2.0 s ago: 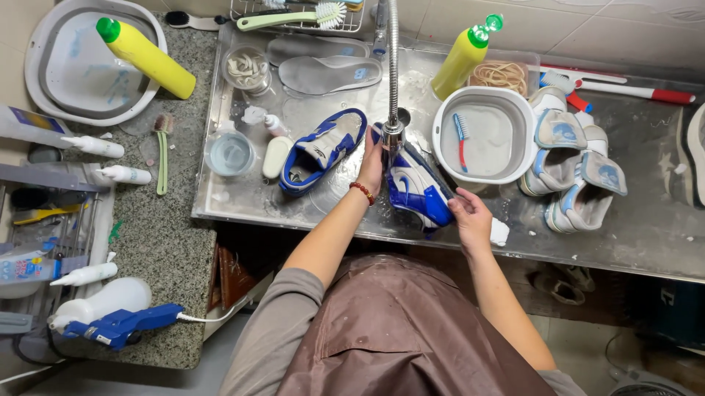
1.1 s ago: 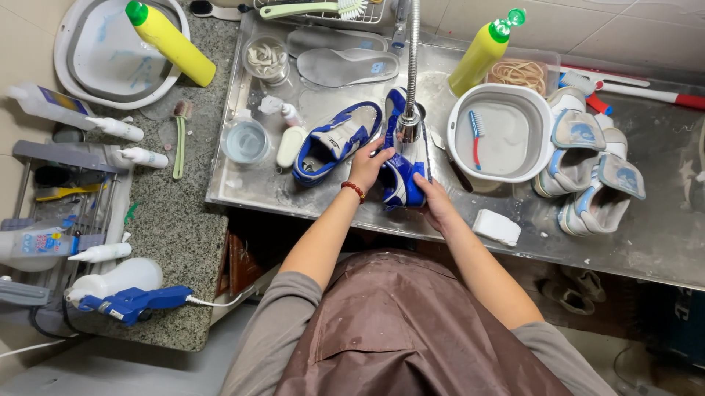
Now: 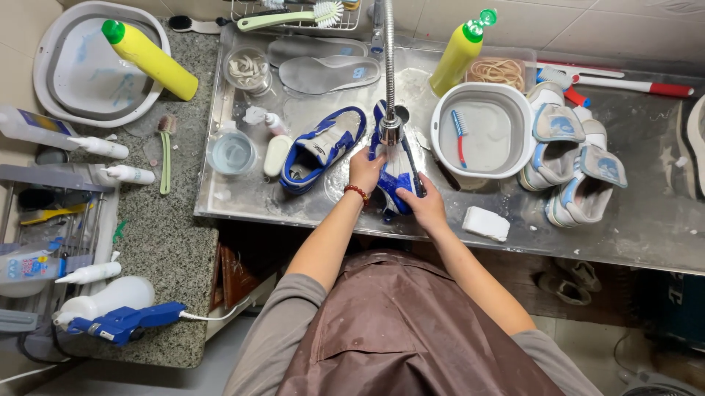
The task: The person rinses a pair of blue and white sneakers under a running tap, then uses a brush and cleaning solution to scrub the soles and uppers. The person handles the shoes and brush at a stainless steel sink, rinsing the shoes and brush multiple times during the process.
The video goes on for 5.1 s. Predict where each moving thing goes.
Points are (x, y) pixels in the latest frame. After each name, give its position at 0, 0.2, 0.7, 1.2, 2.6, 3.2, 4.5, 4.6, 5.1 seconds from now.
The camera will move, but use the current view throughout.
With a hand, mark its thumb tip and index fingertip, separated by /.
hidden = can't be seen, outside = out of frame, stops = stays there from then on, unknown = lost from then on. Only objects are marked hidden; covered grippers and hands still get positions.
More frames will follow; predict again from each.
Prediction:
blue and white sneaker: (397, 171) (400, 165) (410, 162) (409, 168) (430, 182) (420, 184) (387, 144) (392, 150) (401, 172)
left hand: (386, 154)/(383, 152) (389, 154)/(391, 148) (395, 153)/(401, 145) (388, 145)/(396, 149) (393, 151)/(388, 135) (379, 135)/(377, 137) (359, 143)/(348, 135) (369, 149)/(366, 163) (360, 131)/(370, 128)
right hand: (399, 191)/(420, 173) (408, 187)/(413, 172) (426, 186)/(420, 176) (426, 192)/(422, 181) (462, 193)/(448, 197) (446, 198)/(440, 197) (394, 170)/(417, 153) (400, 183)/(425, 159) (423, 214)/(439, 174)

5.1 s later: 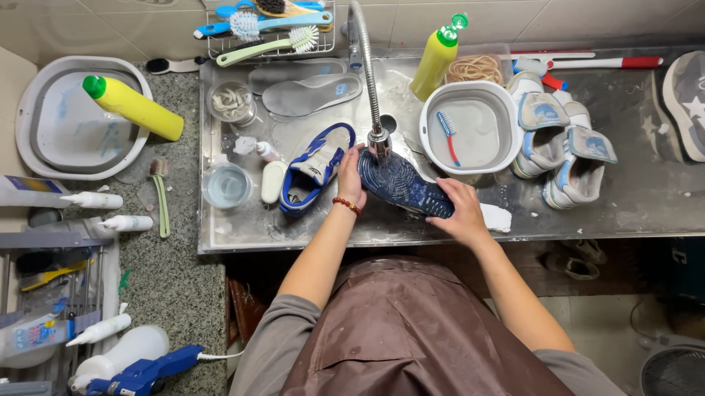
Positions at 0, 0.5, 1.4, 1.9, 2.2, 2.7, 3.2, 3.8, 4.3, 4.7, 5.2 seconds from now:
blue and white sneaker: (403, 185) (418, 193) (363, 173) (360, 178) (390, 188) (396, 176) (388, 174) (401, 176) stops
blue and white sneaker: (316, 167) (316, 167) (316, 167) (316, 167) (316, 167) (313, 169) (304, 171) (340, 153) (554, 191) (543, 204) (533, 192)
white rectangular sponge: (497, 218) (497, 218) (497, 218) (497, 218) (497, 218) (497, 218) (497, 218) (497, 218) (497, 218) (534, 216) (575, 213)
left hand: (354, 149)/(362, 145) (363, 155)/(368, 152) (311, 160)/(316, 142) (335, 177)/(304, 152) (355, 197)/(333, 169) (311, 203)/(308, 194) (292, 196)/(284, 190) (308, 211)/(303, 204) (530, 225)/(535, 223) (517, 220)/(527, 217) (505, 219)/(513, 216)
right hand: (429, 221)/(438, 179) (439, 222)/(473, 180) (397, 199)/(416, 159) (407, 169)/(401, 172) (430, 178)/(420, 183) (431, 192)/(415, 195) (415, 194)/(406, 188) (482, 171)/(488, 156) (617, 180)/(609, 175) (605, 207)/(593, 201) (559, 222)/(563, 211)

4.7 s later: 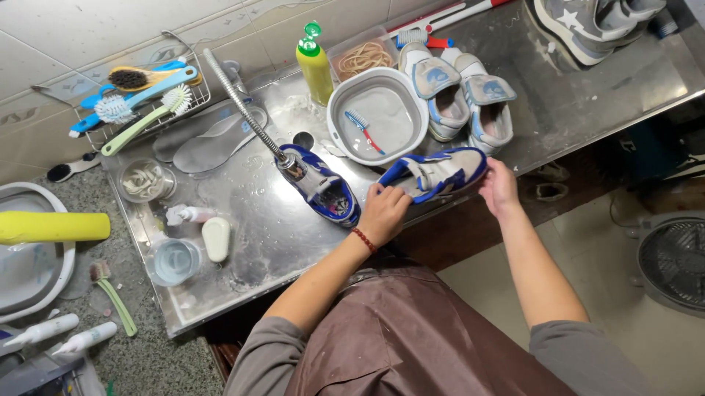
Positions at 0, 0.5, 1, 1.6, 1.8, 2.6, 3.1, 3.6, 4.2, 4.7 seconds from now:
blue and white sneaker: (321, 186) (321, 186) (321, 186) (303, 179) (318, 188) (308, 185) (284, 204) (270, 207) (263, 202) (275, 179)
blue and white sneaker: (434, 176) (407, 172) (384, 206) (360, 197) stops
white rectangular sponge: (421, 195) (461, 176) (386, 189) (168, 238) stops
flexible chrome faucet: (247, 113) (247, 113) (247, 113) (247, 113) (247, 113) (242, 110) (175, 133) (170, 123) (166, 150) (173, 137)
left hand: (402, 207)/(408, 203) (390, 211)/(395, 206) (388, 216)/(391, 214) (236, 263)/(226, 249) (257, 256)/(248, 227) (265, 205)/(265, 196) (228, 223)/(226, 214) (217, 239)/(221, 232) (208, 239)/(211, 228) (227, 223)/(228, 208)
right hand: (491, 157)/(480, 155) (463, 182)/(463, 171) (405, 191)/(408, 176) (271, 222)/(269, 212) (296, 215)/(294, 187) (268, 176)/(257, 144) (185, 195)/(181, 171) (185, 191)/(180, 177) (173, 204)/(169, 188) (231, 198)/(229, 201)

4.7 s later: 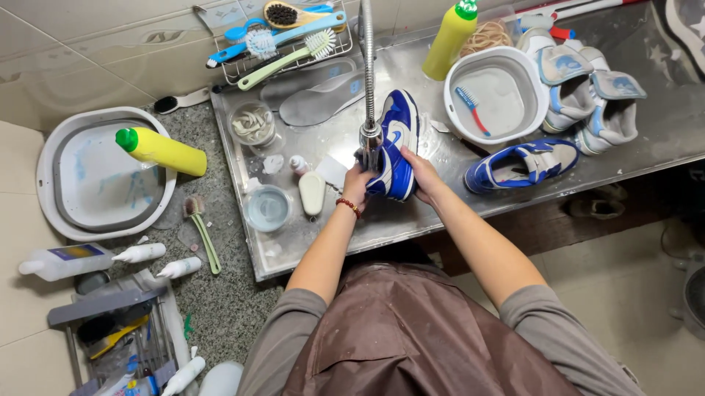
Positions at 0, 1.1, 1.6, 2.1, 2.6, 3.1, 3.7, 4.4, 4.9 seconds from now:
blue and white sneaker: (395, 146) (405, 158) (407, 168) (370, 166) (372, 166) (403, 158) (445, 156) (413, 162) (364, 163)
left hand: (377, 175)/(377, 161) (392, 139)/(377, 111) (414, 140)/(398, 112) (341, 147)/(335, 140) (323, 167)/(323, 162) (351, 163)/(354, 163) (380, 146)/(387, 146) (360, 135)/(365, 122) (333, 153)/(318, 142)
right hand: (403, 147)/(390, 152) (426, 191)/(436, 151) (425, 194)/(430, 156) (409, 188)/(417, 152) (423, 145)/(416, 132) (454, 143)/(458, 128) (490, 158)/(507, 139) (455, 184)/(467, 157) (405, 130)/(398, 132)

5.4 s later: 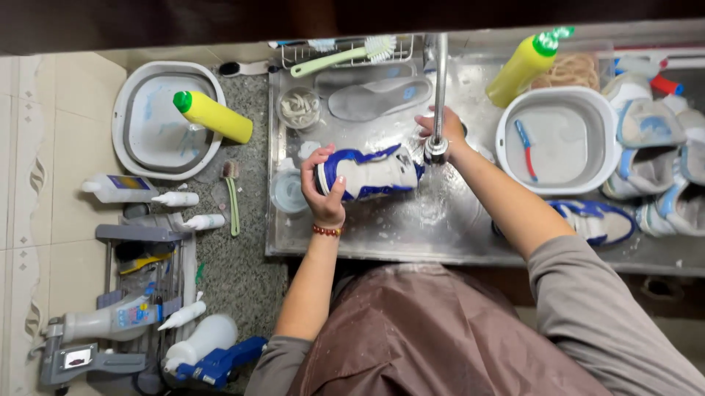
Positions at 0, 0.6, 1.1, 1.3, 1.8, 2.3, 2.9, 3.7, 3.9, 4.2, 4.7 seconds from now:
blue and white sneaker: (370, 174) (376, 190) (418, 189) (421, 184) (407, 210) (408, 208) (349, 256) (335, 260) (333, 260) (340, 256) (342, 262)
oval white scrub brush with green bristles: (336, 189) (336, 189) (336, 189) (336, 189) (336, 189) (336, 189) (336, 189) (351, 177) (400, 169) (382, 173) (414, 84)
left hand: (339, 177)/(324, 157) (351, 198)/(337, 175) (442, 254)/(468, 245) (447, 265)/(477, 264) (374, 192)/(361, 180) (349, 200)/(352, 192) (307, 257)/(310, 234) (301, 262)/(301, 242) (298, 261)/(298, 242) (304, 257)/(304, 240) (310, 261)/(307, 244)
right hand: (418, 116)/(426, 112) (449, 65)/(443, 75) (446, 169)/(440, 171) (448, 178)/(441, 176) (446, 212)/(440, 190) (454, 187)/(437, 198) (402, 210)/(404, 212) (351, 192)/(354, 165) (404, 181)/(402, 160) (389, 182)/(376, 168) (420, 95)/(420, 83)

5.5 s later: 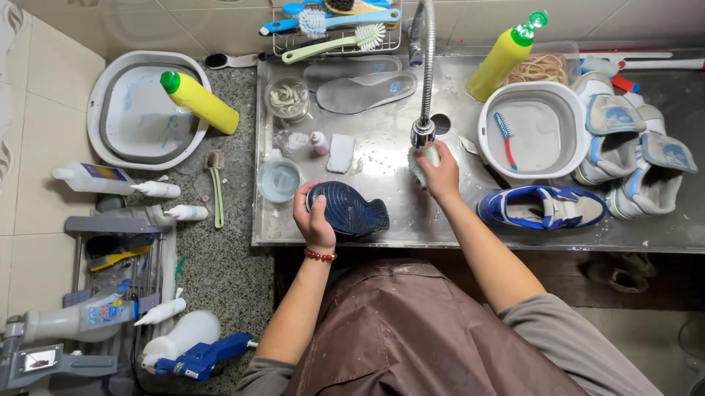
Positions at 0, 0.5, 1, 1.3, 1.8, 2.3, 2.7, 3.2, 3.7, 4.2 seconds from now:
oval white scrub brush with green bristles: (422, 163) (411, 130) (415, 142) (412, 133) (403, 130) (412, 146) (413, 133) (423, 139) (424, 127) (423, 126)
left hand: (320, 198)/(319, 184) (320, 203)/(319, 188) (320, 202)/(320, 187) (322, 206)/(320, 191) (314, 211)/(313, 195) (309, 214)/(308, 199) (311, 208)/(311, 193) stops
right hand: (419, 157)/(425, 143) (408, 118)/(418, 119) (421, 129)/(422, 120) (421, 116)/(415, 115) (419, 100)/(402, 106) (420, 118)/(407, 122) (427, 106)/(417, 108) (443, 119)/(431, 115) (446, 97)/(433, 92) (447, 101)/(416, 104)

